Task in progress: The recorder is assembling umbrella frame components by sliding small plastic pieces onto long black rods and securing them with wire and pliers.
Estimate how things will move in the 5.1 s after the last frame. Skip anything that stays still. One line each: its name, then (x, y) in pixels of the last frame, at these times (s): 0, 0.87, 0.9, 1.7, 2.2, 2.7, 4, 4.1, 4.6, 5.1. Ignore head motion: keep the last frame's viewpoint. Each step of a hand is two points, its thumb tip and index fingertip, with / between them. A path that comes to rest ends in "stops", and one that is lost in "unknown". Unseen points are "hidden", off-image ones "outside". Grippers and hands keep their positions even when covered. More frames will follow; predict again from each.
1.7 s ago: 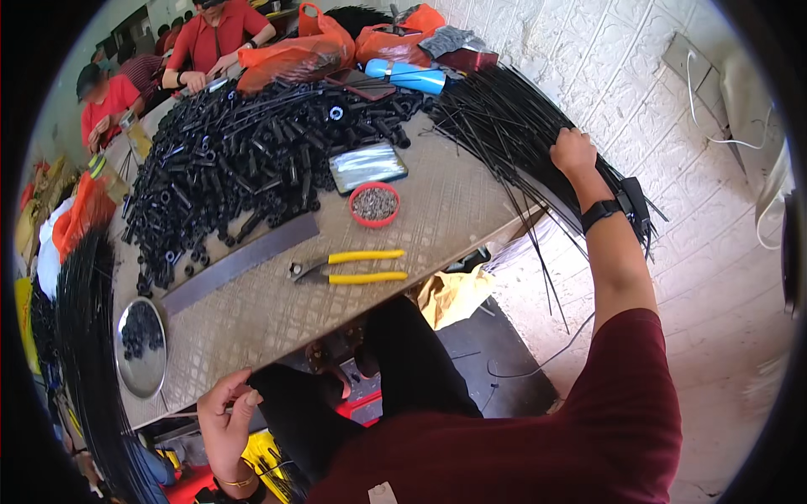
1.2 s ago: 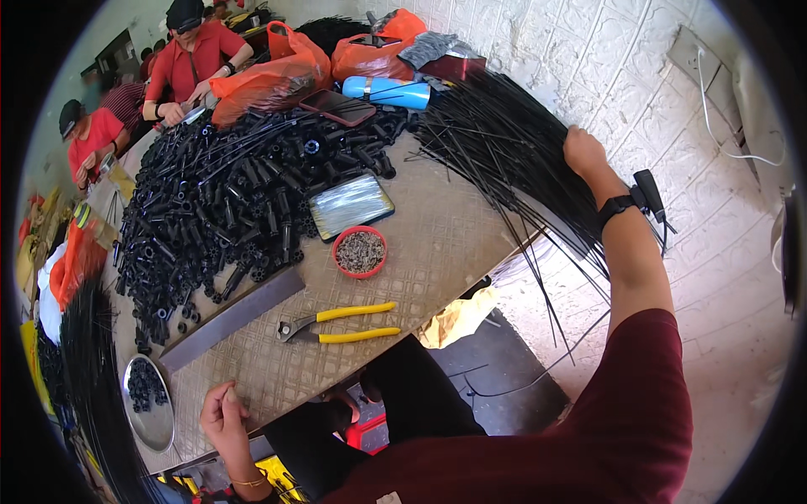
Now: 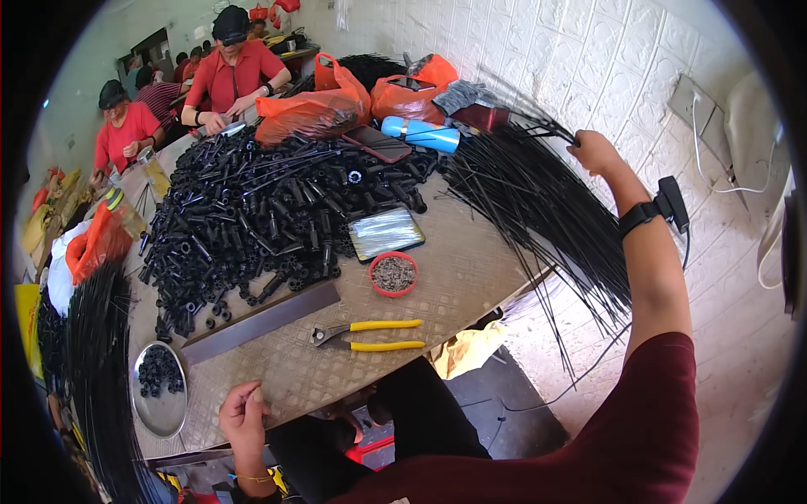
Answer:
bundle of black umbrella ribs: (570, 139) (513, 133) (505, 133) (285, 396) (261, 402) (342, 180) (350, 439) (359, 430) (355, 423) (349, 424)
left hand: (258, 393)/(258, 385) (267, 389)/(269, 379) (264, 389)/(267, 379) (154, 462)/(160, 447) (252, 418)/(275, 415) (217, 449)/(221, 445) (361, 438)/(348, 410) (372, 428)/(359, 403) (373, 424)/(372, 402) (331, 429)/(366, 412)
right hand: (570, 150)/(580, 153) (500, 133)/(496, 149) (488, 140)/(484, 153) (310, 413)/(346, 411) (303, 409)/(325, 406) (357, 152)/(369, 147) (409, 472)/(392, 450) (401, 452)/(396, 450) (381, 440)/(382, 455) (381, 435)/(385, 458)

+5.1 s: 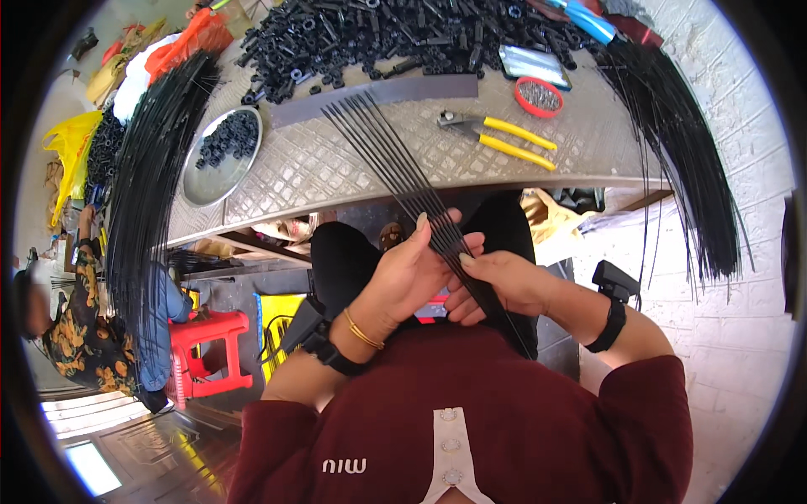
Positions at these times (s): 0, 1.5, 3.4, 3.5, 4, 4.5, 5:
bundle of black umbrella ribs: (439, 227) (386, 141) (377, 150) (378, 150) (351, 154) (361, 99) (379, 131)
left hand: (421, 220)/(463, 220) (415, 185)/(425, 184) (347, 107)/(377, 84) (340, 109)/(370, 83) (355, 139)/(385, 114) (344, 125)/(373, 108) (336, 101)/(358, 68)
right hand: (468, 253)/(455, 288) (370, 74)/(360, 81) (653, 198)/(662, 193) (647, 193)/(655, 184) (540, 62)/(543, 60) (541, 71)/(539, 70) (528, 33)/(532, 33)

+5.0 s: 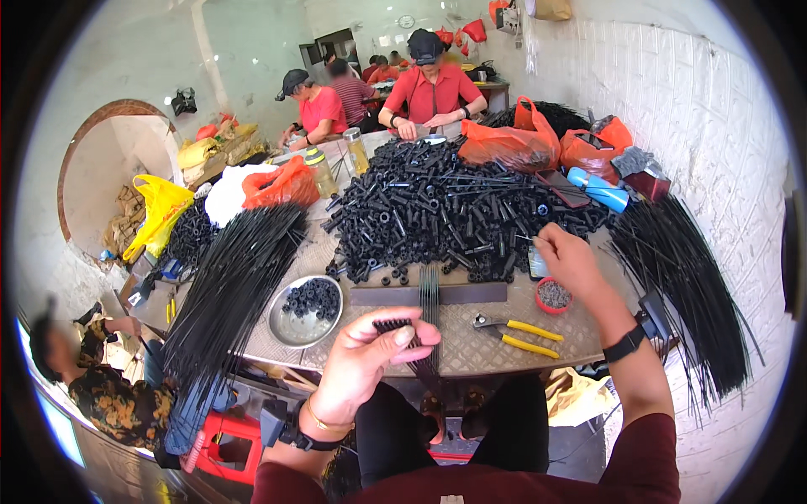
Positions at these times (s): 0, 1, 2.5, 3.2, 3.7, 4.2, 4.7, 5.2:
bundle of black umbrella ribs: (425, 353) (412, 373) (419, 372) (419, 365) (421, 367) (424, 362) (423, 353) (426, 347)
thin silver wire: (530, 239) (434, 326) (434, 348) (429, 361) (434, 366) (435, 362) (430, 353) (416, 321)
left hand: (403, 333)/(417, 311) (410, 339)/(421, 315) (419, 359)/(432, 336) (420, 371)/(432, 348) (430, 373)/(442, 350) (438, 371)/(451, 347) (427, 359)/(453, 337) (379, 312)/(417, 281)
right hand: (541, 247)/(544, 245) (467, 332)/(454, 324) (476, 358)/(459, 350) (478, 374)/(457, 360) (456, 372)/(455, 359) (455, 365)/(460, 348) (436, 362)/(442, 316) (428, 377)/(417, 333)

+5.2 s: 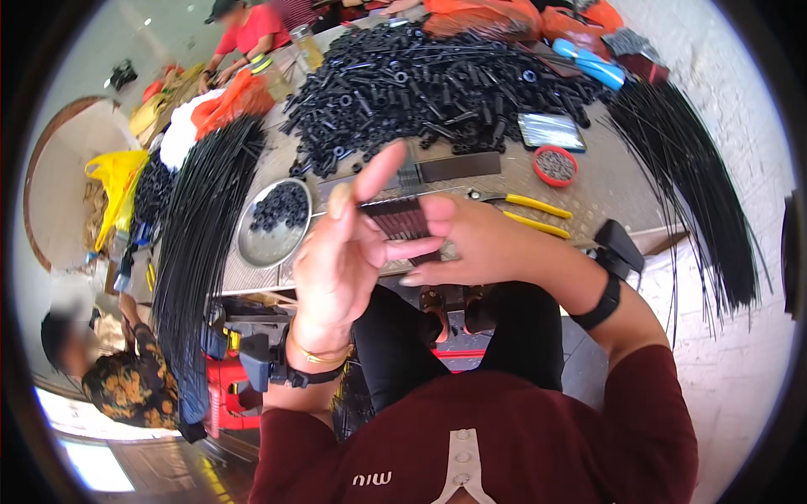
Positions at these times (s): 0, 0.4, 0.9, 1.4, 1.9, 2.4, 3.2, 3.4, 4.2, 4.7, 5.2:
bundle of black umbrella ribs: (410, 233) (402, 238) (411, 210) (407, 204) (411, 231) (412, 217) (411, 224) (414, 230) (412, 232) (411, 218) (412, 216)
thin silver wire: (391, 200) (364, 219) (371, 291) (379, 281) (355, 306) (411, 285) (418, 283) (423, 302) (413, 316) (407, 263) (397, 268)
thin silver wire: hidden hidden hidden hidden hidden hidden hidden (422, 144) (409, 144) stops
left hand: (333, 192)/(385, 148) (374, 278)/(366, 199) (425, 265)/(424, 224) (435, 280)/(430, 224) (431, 281)/(423, 219) (428, 281)/(425, 219) (434, 278)/(421, 219) (433, 274)/(422, 218) (414, 255)/(421, 218) (429, 279)/(424, 219) (426, 279)/(425, 218)
right hand: (418, 274)/(397, 219) (398, 267)/(389, 250) (398, 293)/(385, 272) (551, 134)/(553, 132) (555, 119)/(557, 120) (560, 130)/(562, 131) (482, 133)/(477, 129) (442, 144)/(436, 144) (434, 141)/(420, 140) (417, 139)/(405, 129) (414, 142)/(404, 130)

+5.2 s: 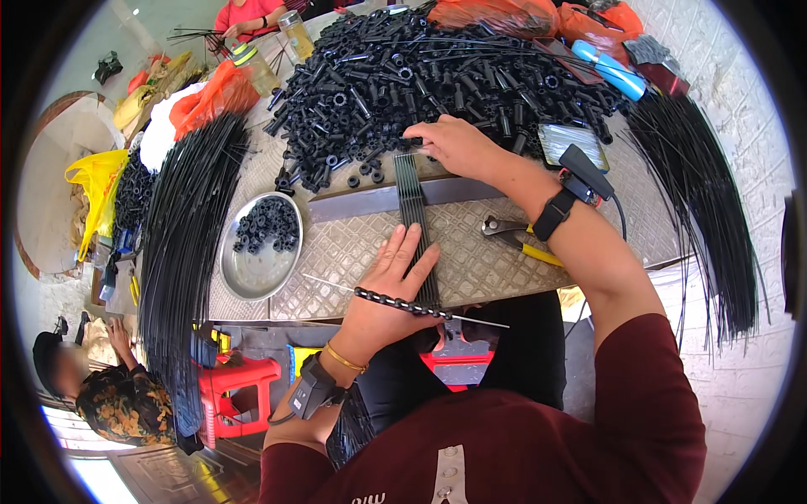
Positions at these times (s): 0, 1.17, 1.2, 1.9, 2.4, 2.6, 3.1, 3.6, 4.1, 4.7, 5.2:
bundle of black umbrella ribs: (421, 246) (419, 265) (420, 264) (427, 283) (429, 336) (428, 335) (428, 335) (428, 335) (428, 335) (431, 338) (425, 287)
thin silver wire: (405, 305) (357, 345) (357, 344) (409, 372) outside outside outside outside outside (451, 496) (455, 381)
thin silver wire: (409, 154) hidden hidden hidden (410, 182) (409, 181) (407, 181) (405, 181) (403, 181) (399, 183) (394, 181)
thin silver wire: hidden hidden hidden (538, 128) (431, 169) (426, 169) (425, 170) (410, 171) (400, 172) (394, 177) (391, 175)
left hand: (437, 314)/(437, 250) (437, 317)/(434, 245) (436, 317)/(434, 246) (447, 316)/(438, 252) (429, 325)/(435, 279) (444, 333)/(434, 279) unknown
right hand: (422, 152)/(410, 137) (581, 148)/(580, 144) (582, 147)/(581, 143) (559, 137)/(555, 130) (456, 167)/(441, 165) (445, 168)/(434, 167) (446, 166)/(432, 164) (427, 169)/(417, 167) (412, 166)/(411, 163) (435, 164)/(423, 143) (432, 380)/(408, 365)

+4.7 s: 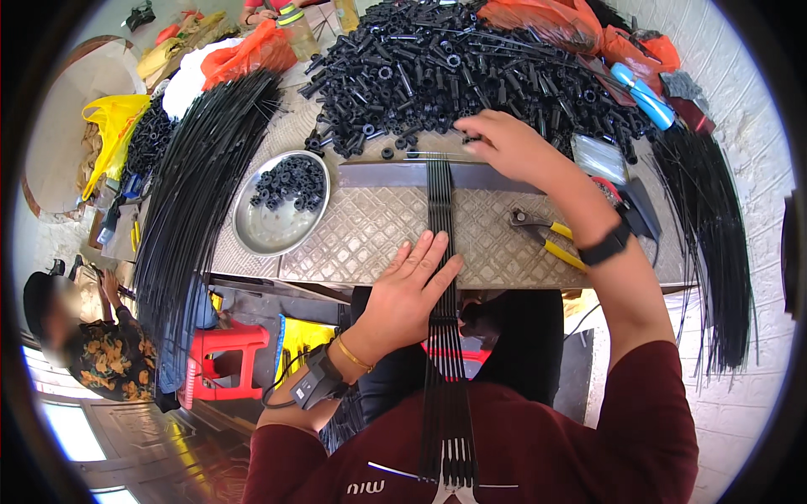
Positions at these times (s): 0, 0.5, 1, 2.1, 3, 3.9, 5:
bundle of black umbrella ribs: (443, 318) (448, 264) (469, 258) (487, 339) (530, 343) (480, 385) (486, 369)
thin silver wire: (443, 483) (463, 363) (550, 337) hidden hidden hidden hidden
thin silver wire: (435, 160) (436, 155) hidden hidden hidden (474, 305) (503, 307)
thin silver wire: (431, 154) (433, 148) hidden hidden hidden (474, 301) (502, 300)
left hand: (459, 318)/(457, 260) (446, 298)/(461, 252) (444, 207)/(465, 193) (423, 312)/(428, 302) (522, 354)/(516, 354) (483, 309)/(495, 310) (499, 326)/(499, 325)
right hand: (471, 150)/(462, 128) (444, 357)/(422, 339) (492, 357)/(485, 343) (518, 371)/(535, 340) (558, 333)/(537, 301) (522, 294)/(516, 284) (473, 350)/(466, 336)

